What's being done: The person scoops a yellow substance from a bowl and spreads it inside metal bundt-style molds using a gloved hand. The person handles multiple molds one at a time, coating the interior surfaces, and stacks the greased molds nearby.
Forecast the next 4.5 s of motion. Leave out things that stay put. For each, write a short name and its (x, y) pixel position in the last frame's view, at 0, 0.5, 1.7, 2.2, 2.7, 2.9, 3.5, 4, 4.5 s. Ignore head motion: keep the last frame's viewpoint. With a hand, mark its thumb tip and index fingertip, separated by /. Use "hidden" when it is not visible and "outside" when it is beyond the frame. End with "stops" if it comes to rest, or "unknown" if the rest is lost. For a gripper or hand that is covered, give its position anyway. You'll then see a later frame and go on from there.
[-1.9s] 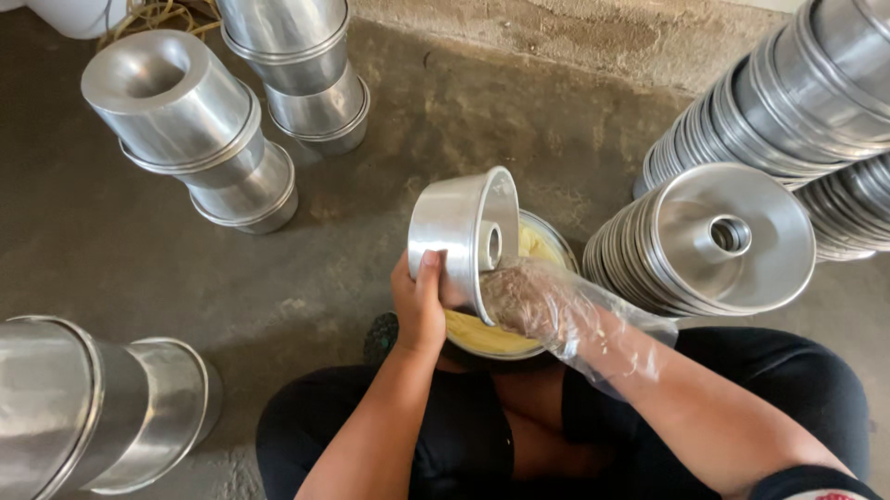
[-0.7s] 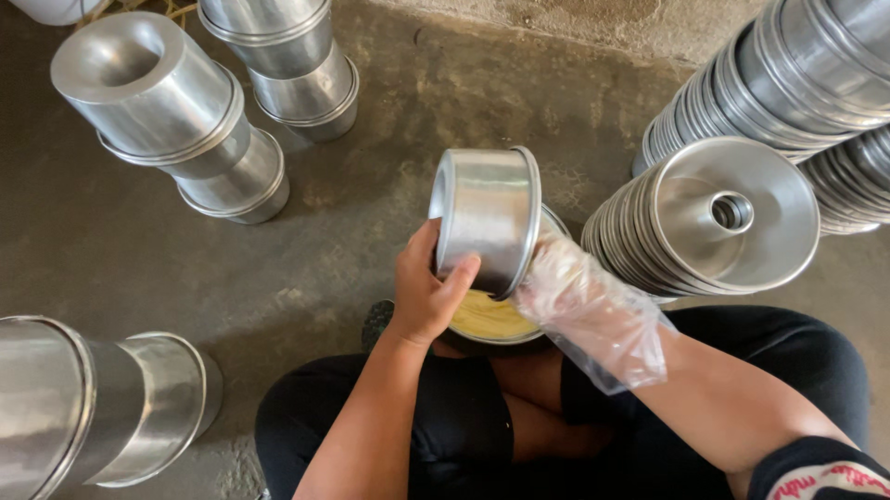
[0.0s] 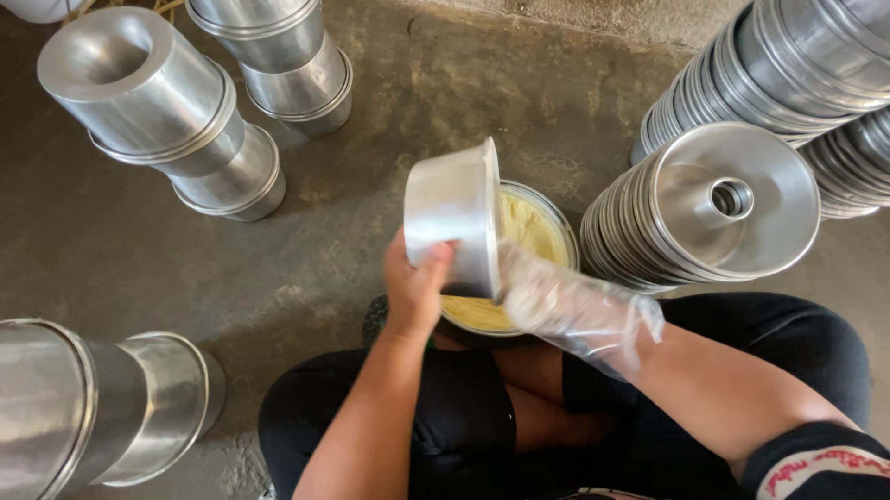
aluminum bundt mold: (453, 219) (452, 231) (475, 265) (459, 243) (466, 246) (459, 236) (485, 233) (488, 237) (494, 237)
yellow greasy sponge: hidden hidden (471, 219) (486, 214) (499, 209) (474, 272) hidden hidden hidden
left hand: (449, 239)/(450, 225) (397, 228)/(430, 223) (414, 212)/(457, 220) (395, 233)/(436, 222) (414, 223)/(440, 220) (383, 217)/(423, 205) (436, 227)/(465, 218) (431, 213)/(468, 212) (462, 229)/(483, 221)
right hand: (479, 284)/(466, 269) (476, 303)/(458, 287) (510, 252)/(491, 231) (490, 265)/(475, 238) (492, 250)/(485, 222) (483, 274)/(468, 249) (486, 244)/(473, 220) (482, 240)/(471, 232) (499, 232)/(494, 217)

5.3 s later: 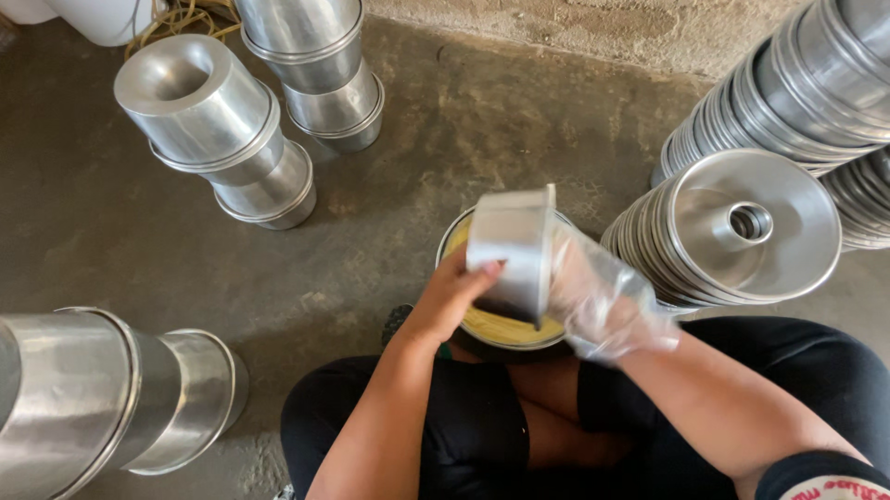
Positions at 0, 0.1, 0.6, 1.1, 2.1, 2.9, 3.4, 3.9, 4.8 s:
aluminum bundt mold: (512, 256) (539, 256) (529, 248) (538, 246) (487, 212) (482, 248) (378, 191) (236, 127) (161, 48)
yellow greasy sponge: hidden hidden hidden hidden (527, 244) (502, 220) (455, 166) (378, 85) hidden
left hand: (493, 263)/(500, 244) (521, 301)/(517, 258) (512, 275)/(512, 248) (521, 275)/(525, 252) (455, 247)/(468, 221) (416, 221)/(443, 228) (303, 223)/(320, 203) (247, 219)/(231, 194) (331, 198)/(339, 172)
right hand: (507, 255)/(497, 237) (529, 250)/(511, 224) (518, 265)/(508, 241) (518, 262)/(510, 238) (550, 263)/(533, 247) (517, 257)/(497, 228) (458, 185)/(446, 146) (371, 112)/(362, 84) (335, 33)/(337, 12)

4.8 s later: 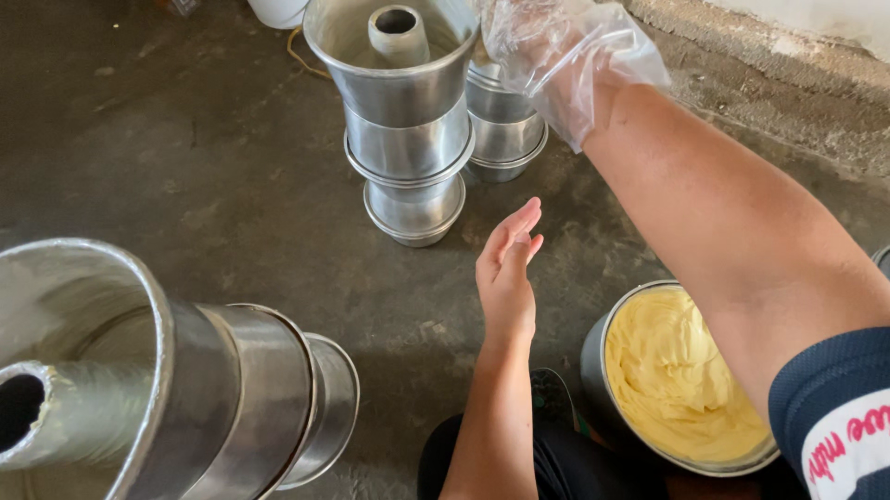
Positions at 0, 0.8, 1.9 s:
yellow greasy sponge: hidden (519, 66) outside
left hand: (521, 233)/(530, 206) (535, 237)/(549, 218) outside/(877, 335)
right hand: (527, 54)/(532, 33) (575, 107)/(578, 86) outside

